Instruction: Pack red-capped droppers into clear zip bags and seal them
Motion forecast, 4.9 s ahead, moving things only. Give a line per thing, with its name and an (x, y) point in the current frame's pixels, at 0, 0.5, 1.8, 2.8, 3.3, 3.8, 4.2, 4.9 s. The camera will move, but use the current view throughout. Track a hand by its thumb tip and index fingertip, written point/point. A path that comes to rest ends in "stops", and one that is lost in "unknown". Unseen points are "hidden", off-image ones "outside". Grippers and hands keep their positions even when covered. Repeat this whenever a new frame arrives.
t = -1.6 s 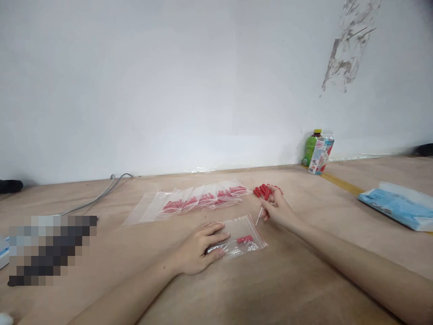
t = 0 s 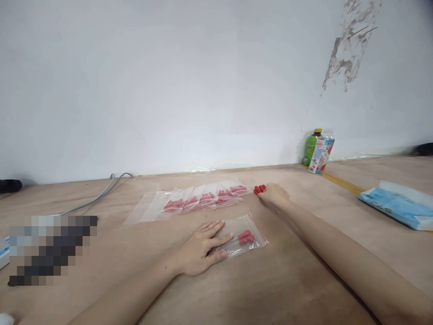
red-capped dropper: hidden (265, 207) (236, 233) (237, 235) (237, 235) (237, 235) hidden hidden
red-capped dropper: hidden hidden hidden (263, 205) (261, 212) (247, 223) (239, 227) (235, 228)
right hand: (262, 193)/(265, 195) (262, 201)/(269, 192) (247, 221)/(243, 220) (259, 200)/(267, 190) (258, 207)/(262, 200) (253, 223)/(250, 218) (245, 221)/(246, 221) (244, 223)/(242, 224)

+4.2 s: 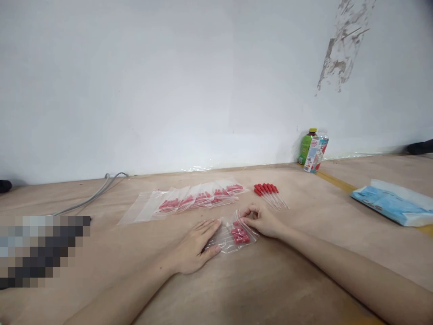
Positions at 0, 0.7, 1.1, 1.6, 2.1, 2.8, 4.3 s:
red-capped dropper: hidden hidden hidden hidden (260, 192) (244, 216) (230, 225)
right hand: (241, 220)/(242, 220) (239, 222)/(237, 223) (247, 215)/(243, 216) (259, 192)/(263, 191) (257, 190)/(260, 178) (251, 214)/(249, 206) (239, 220)/(242, 229)

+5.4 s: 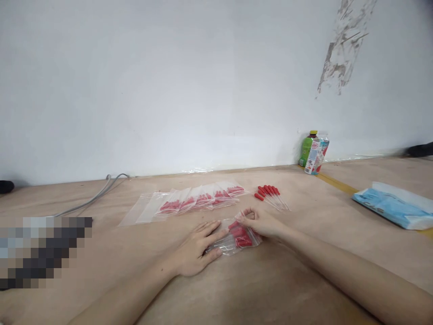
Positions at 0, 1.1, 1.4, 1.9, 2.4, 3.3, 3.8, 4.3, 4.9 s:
clear zip bag: (233, 237) (232, 234) (233, 235) (242, 185) (238, 188) stops
clear zip bag: (151, 208) (151, 208) (151, 208) (151, 208) (153, 205) (224, 227) (228, 233) (228, 233) (231, 235)
red-capped dropper: hidden hidden hidden hidden hidden (262, 199) (257, 203) (255, 209) (242, 228)
left hand: (221, 252)/(228, 231) (221, 249)/(229, 229) (222, 251)/(230, 230) (177, 202)/(174, 189) (155, 210)/(155, 211) (205, 218)/(203, 205) (223, 252)/(227, 231) (223, 255)/(227, 228) (224, 254)/(228, 225)
right hand: (237, 220)/(240, 219) (237, 225)/(240, 226) (235, 222)/(239, 228) (256, 181)/(257, 181) (240, 197)/(241, 208) (263, 198)/(265, 201) (257, 195)/(265, 187) (254, 203)/(260, 199) (247, 230)/(248, 224)

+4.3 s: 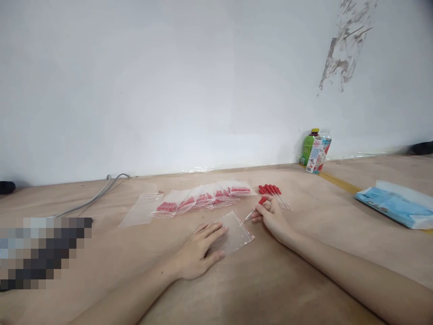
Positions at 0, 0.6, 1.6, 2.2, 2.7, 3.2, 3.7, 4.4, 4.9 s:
red-capped dropper: (256, 209) (243, 228) (239, 242) stops
red-capped dropper: hidden hidden hidden (266, 196) (264, 192) (249, 222) (239, 234) stops
right hand: (255, 203)/(261, 198) (248, 230)/(249, 224) (246, 230)/(251, 230) (267, 195)/(268, 196) (261, 190)/(263, 188) (254, 210)/(254, 213) (247, 233)/(243, 233) (250, 228)/(252, 227) (268, 196)/(269, 196)

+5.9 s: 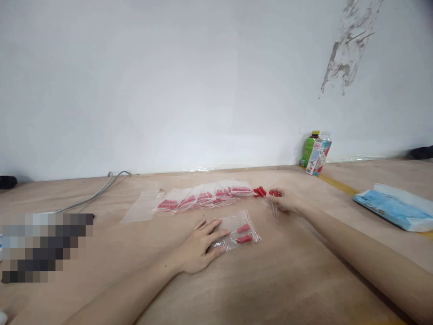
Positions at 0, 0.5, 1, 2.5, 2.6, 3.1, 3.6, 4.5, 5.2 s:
red-capped dropper: (274, 200) (267, 207) (245, 221) (234, 233) (234, 233) (234, 233) hidden hidden hidden
red-capped dropper: hidden (293, 206) hidden (315, 237) (290, 228) (260, 220) (242, 223) (232, 228) (232, 228)
right hand: (265, 194)/(268, 193) (271, 193)/(270, 194) (251, 220)/(253, 217) (308, 240)/(305, 237) (284, 230)/(283, 231) (261, 224)/(255, 223) (243, 225)/(241, 225) (259, 201)/(261, 202) (265, 191)/(268, 188)

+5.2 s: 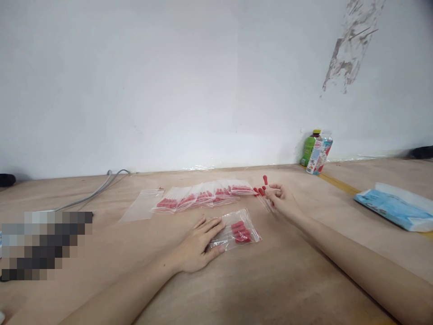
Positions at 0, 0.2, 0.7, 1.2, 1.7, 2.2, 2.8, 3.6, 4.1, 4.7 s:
clear zip bag: hidden hidden (233, 230) (231, 230) (232, 229) (238, 215) (239, 188) (242, 186) stops
clear zip bag: (141, 205) (141, 205) (141, 205) (141, 205) (141, 205) (141, 205) (146, 200) (225, 211) (228, 220) (231, 230)
red-capped dropper: (268, 190) (261, 201) (246, 212) (234, 221) (229, 223) (236, 208) hidden hidden hidden hidden
red-capped dropper: hidden hidden hidden hidden hidden hidden hidden (270, 196) (261, 201) (245, 218)
right hand: (265, 190)/(268, 187) (257, 204)/(270, 186) (251, 204)/(255, 203) (241, 216)/(238, 217) (244, 205)/(245, 210) (248, 199)/(244, 203) (221, 191)/(225, 194) (267, 196)/(270, 195) (259, 192)/(266, 182) (251, 210)/(254, 210)

